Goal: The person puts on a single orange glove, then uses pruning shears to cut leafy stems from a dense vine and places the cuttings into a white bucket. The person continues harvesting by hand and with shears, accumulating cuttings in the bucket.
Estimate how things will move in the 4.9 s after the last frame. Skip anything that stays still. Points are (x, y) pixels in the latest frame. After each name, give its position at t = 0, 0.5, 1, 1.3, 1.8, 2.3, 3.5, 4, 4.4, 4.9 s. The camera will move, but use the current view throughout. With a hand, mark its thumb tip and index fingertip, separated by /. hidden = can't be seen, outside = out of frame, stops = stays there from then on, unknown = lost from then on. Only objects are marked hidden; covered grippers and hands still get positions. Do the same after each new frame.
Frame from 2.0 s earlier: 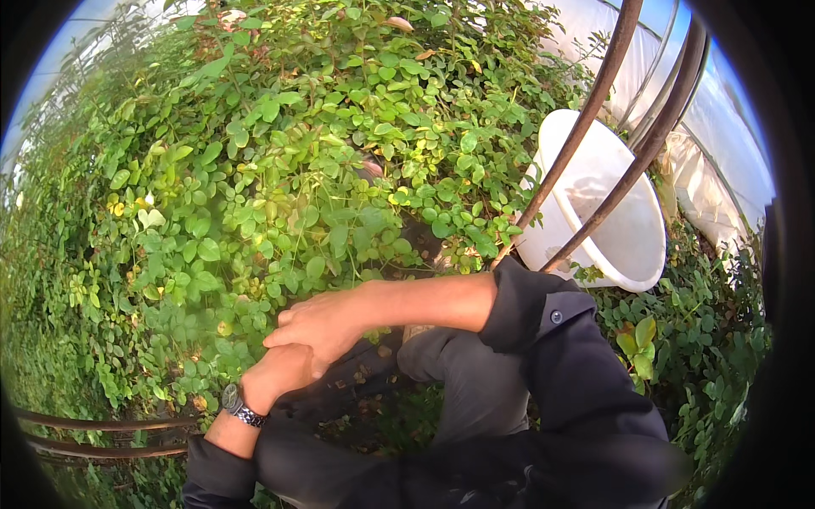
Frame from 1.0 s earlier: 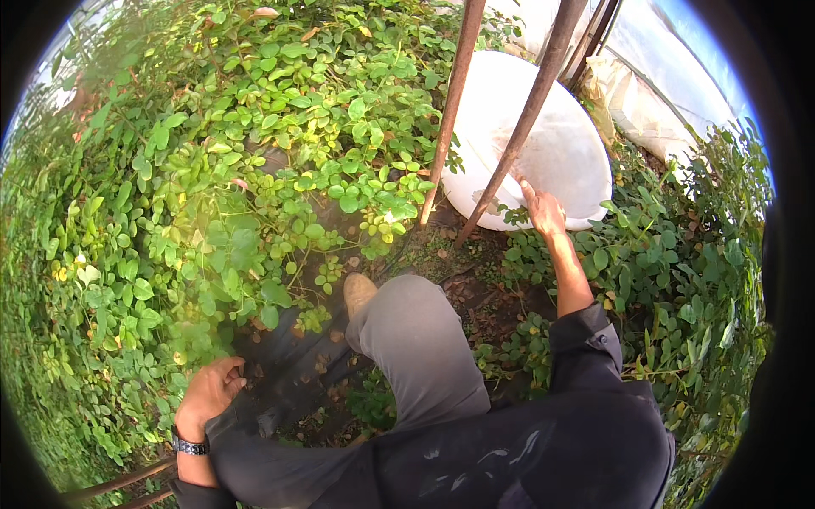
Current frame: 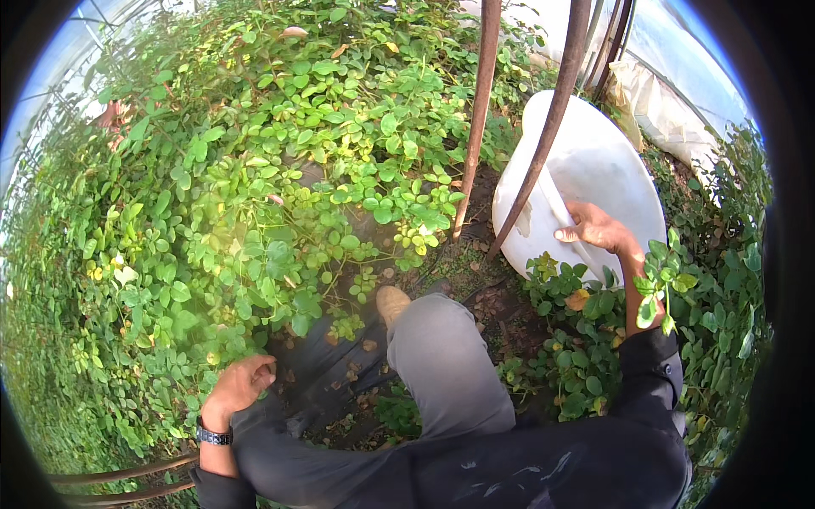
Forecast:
white plastic bucket: (576, 191) (598, 207) stops
orange work glove with rolled cuff: hidden hidden hidden (561, 243) (559, 242) (565, 253) (567, 246) (573, 250) (578, 251) (580, 251)
orange work glove with dark-edged cuff: hidden hidden hidden hidden (578, 251) (589, 232) (581, 258) hidden hidden hidden
left hand: (270, 381)/(271, 362) (270, 392)/(269, 375) (268, 398)/(267, 384) (267, 389)/(263, 378) (267, 393)/(265, 380) (260, 393)/(257, 382) (264, 394)/(264, 385) (271, 390)/(269, 378) stops
right hand: (560, 232)/(552, 217) (579, 106)/(574, 109) (543, 206)/(542, 205) (549, 205)/(553, 201) (539, 240)/(551, 235) (583, 235)/(594, 243) (549, 257)/(550, 252) (546, 265)/(541, 255) (552, 267)/(548, 257) (556, 266)/(554, 257)

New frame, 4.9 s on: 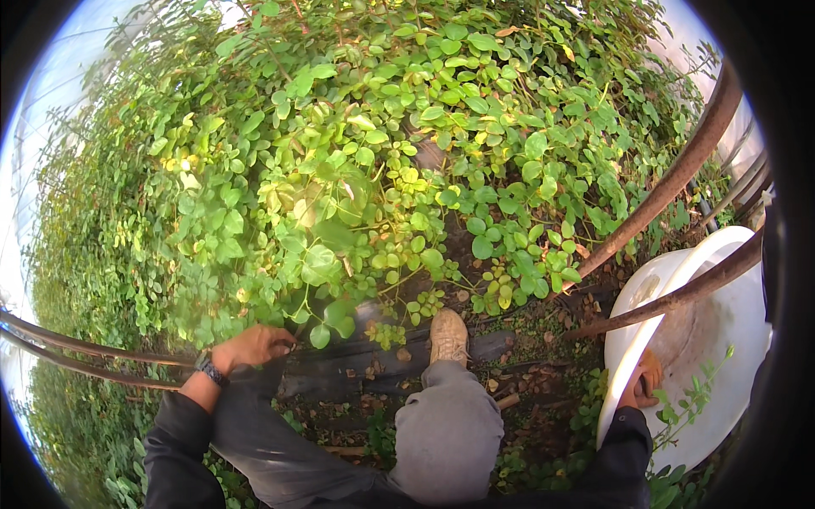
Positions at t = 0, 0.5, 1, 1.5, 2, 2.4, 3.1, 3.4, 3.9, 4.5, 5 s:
orange work glove with rolled cuff: (648, 374) (654, 378) (708, 323) hidden (208, 429) (263, 372) (303, 377) (333, 434) (313, 387) (309, 388) (292, 360)
orange work glove with dark-edged cuff: hidden hidden (737, 314) hidden (272, 205) (332, 245) (377, 312) (405, 408) hidden hidden hidden
red-handled pruning shears: hidden hidden (726, 302) hidden (220, 334) (303, 310) (380, 300) (367, 326) (357, 332) (318, 359) hidden
left hand: (288, 351)/(292, 341) (293, 349)/(299, 336) (290, 344)/(303, 325) (310, 385)/(329, 324) (210, 383)/(261, 300) (263, 365)/(280, 319) (310, 364)/(289, 331) (352, 408)/(352, 370) (289, 356)/(287, 328) (264, 353)/(274, 340) (260, 354)/(278, 335)
right hand: (620, 374)/(623, 363) (637, 356)/(641, 345) (734, 309)/(743, 301) unknown

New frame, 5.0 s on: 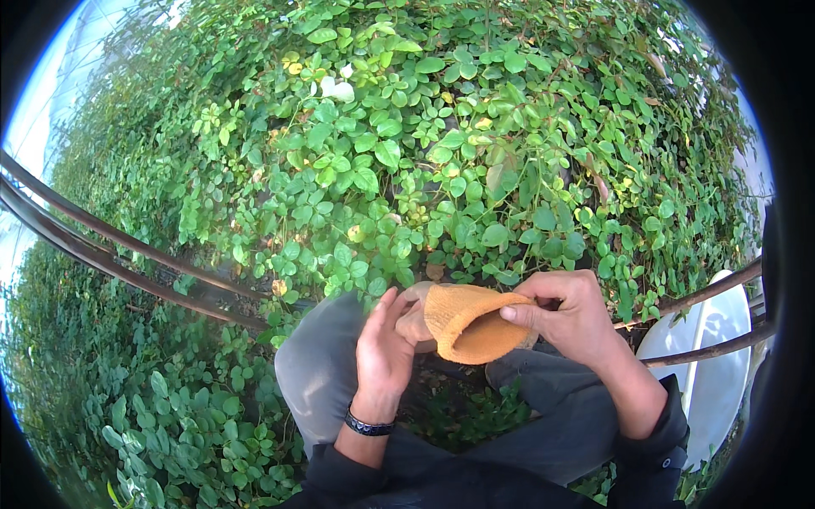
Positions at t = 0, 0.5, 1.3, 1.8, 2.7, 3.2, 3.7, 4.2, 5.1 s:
orange work glove with rolled cuff: (465, 321) (457, 319) (461, 352) (456, 339) (458, 341) (463, 358) (470, 375) (470, 385) (479, 364)
red-handled pruning shears: hidden hidden (476, 381) (462, 389) (507, 431) (521, 440) (514, 457) (510, 476) (514, 472)
left hand: (381, 304)/(397, 289) (431, 330)/(474, 335) (471, 344)/(490, 373) (464, 361)/(473, 372) (502, 387)/(481, 401) (518, 408)/(510, 406) (522, 421)/(504, 420) (532, 441)/(496, 445) (529, 435)/(529, 439)
right hand: (508, 311)/(512, 300) (479, 310)/(487, 302) (467, 287)/(432, 298) (477, 358)/(468, 353) (445, 337)/(424, 339) (414, 376)/(403, 370) (423, 378)/(418, 382) (416, 388)/(408, 397) (424, 360)/(415, 357)

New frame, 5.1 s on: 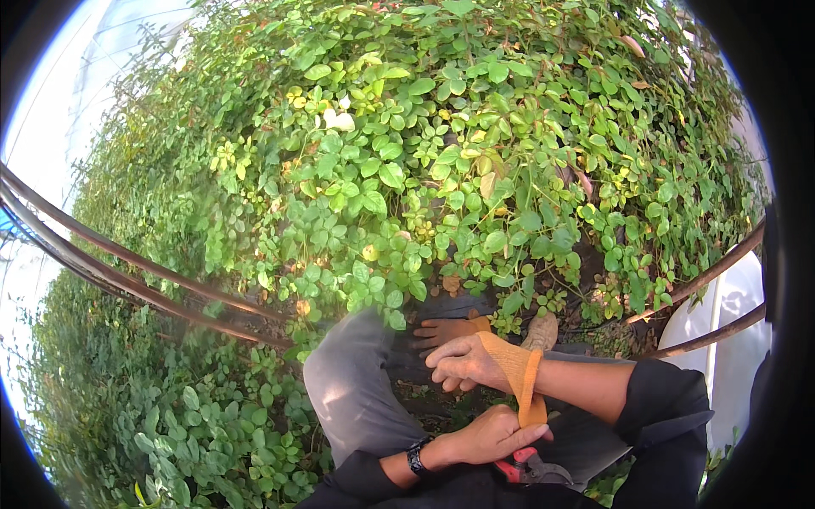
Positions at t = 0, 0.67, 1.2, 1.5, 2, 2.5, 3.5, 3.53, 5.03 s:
orange work glove with rolled cuff: (490, 365) (523, 336) (527, 331) (528, 336) (522, 353) (516, 357) (546, 299) (550, 297) (538, 316)
red-handled pruning shears: (530, 470) (452, 325) (443, 314) (439, 315) (448, 330) (448, 344) (492, 241) (496, 240) (456, 277)
left hand: (542, 431)/(544, 436) (442, 338)/(472, 334) (451, 336)/(438, 307) (446, 337)/(437, 304) (426, 333)/(441, 298) (436, 336)/(452, 307) (457, 321)/(460, 313) (467, 323)/(468, 314) (468, 361)/(461, 353)
right hand: (438, 365)/(431, 364) (452, 338)/(443, 330) (467, 344)/(463, 337) (467, 346)/(451, 335) (472, 365)/(469, 353) (464, 357)/(451, 333) (495, 286)/(467, 276) (497, 287)/(466, 272) (473, 306)/(472, 292)

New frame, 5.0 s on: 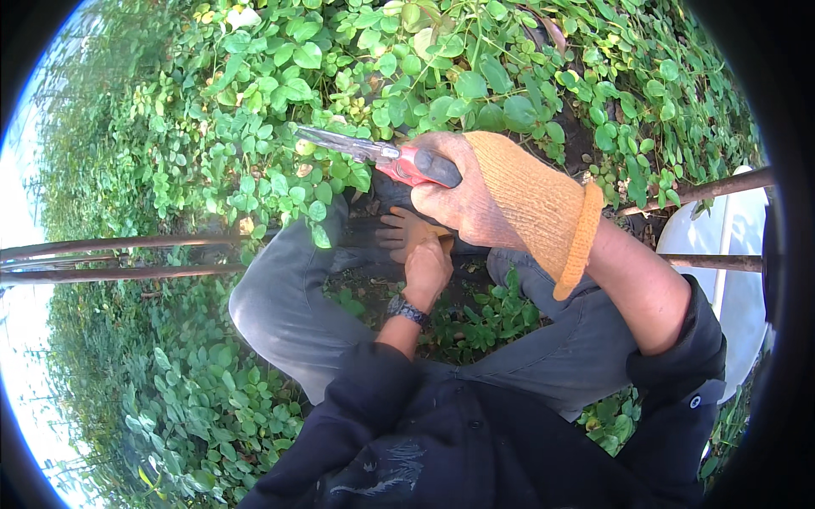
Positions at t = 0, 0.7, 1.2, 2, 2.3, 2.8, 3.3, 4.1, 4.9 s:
orange work glove with rolled cuff: (509, 204) (502, 200) (509, 204) (507, 214) (503, 215) (479, 232) (472, 236) (476, 229) (483, 217)
orange work glove with dark-edged cuff: (413, 234) (446, 247) (408, 242) (398, 251) (399, 234) hidden hidden (434, 241) (420, 248)
red-handled pruning shears: (388, 158) (404, 166) (415, 176) (425, 173) (421, 179) (399, 207) (392, 218) (412, 198) (417, 189)
left hand: (444, 252)/(435, 243) (419, 254)/(437, 236) (397, 227)/(402, 207) (423, 227)/(430, 212) (427, 238)/(436, 232) (414, 222)/(434, 211) (405, 228)/(413, 209) (405, 199)/(430, 189) (449, 230)/(458, 213)
right hand: (416, 194)/(415, 175) (416, 213)/(422, 183) (426, 218)/(427, 185) (437, 210)/(445, 180) (437, 206)/(440, 176) (416, 210)/(428, 210) (428, 232)/(422, 209) (420, 219)/(424, 195) (439, 206)/(436, 191)

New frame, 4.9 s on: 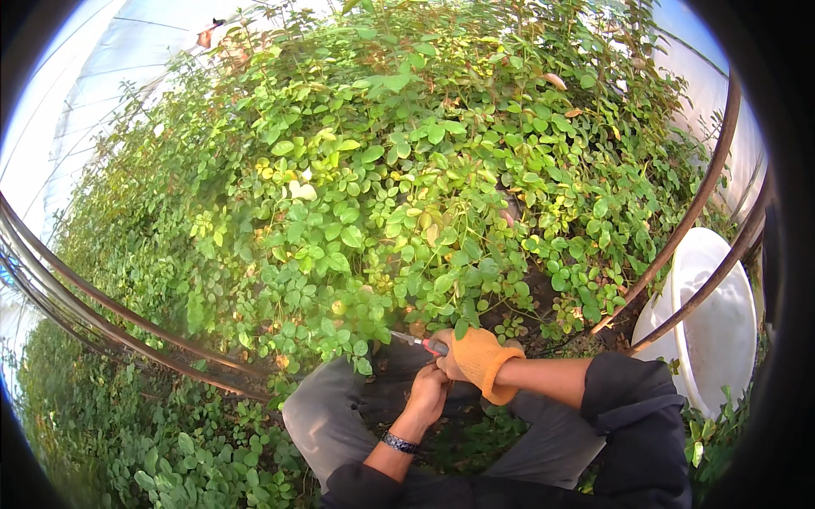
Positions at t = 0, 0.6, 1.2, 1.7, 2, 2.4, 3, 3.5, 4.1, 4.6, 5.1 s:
orange work glove with rolled cuff: (474, 360) (476, 357) (492, 361) (494, 343) (491, 349) (487, 354) (500, 343) (511, 351) (517, 358) (513, 374) (511, 371)
orange work glove with dark-edged cuff: (437, 369) (437, 366) (457, 365) (445, 317) (447, 330) (434, 312) (430, 358) (393, 365) (400, 371) (396, 379) (408, 365)
red-handled pruning shears: (424, 344) (418, 338) (431, 344) (439, 325) (435, 331) (429, 333) (436, 324) (451, 365) (453, 370) (448, 376) (445, 374)
left hand: (448, 373)/(455, 360) (408, 345)/(416, 335) (453, 337)/(462, 331) (440, 309)/(454, 298) (452, 318)/(466, 317) (431, 300)/(442, 288) (459, 393)/(453, 373) (400, 377)/(375, 375) (424, 403)/(416, 404) (422, 402)/(421, 404) (436, 388)/(426, 380)
right hand: (440, 355)/(438, 345) (433, 361)/(429, 336) (444, 365)/(436, 343) (450, 352)/(445, 331) (448, 359)/(437, 338) (436, 357)/(429, 336) (449, 349)/(441, 323) (473, 369)/(463, 346) (480, 376)/(458, 343) (475, 384)/(462, 352) (471, 383)/(459, 354)

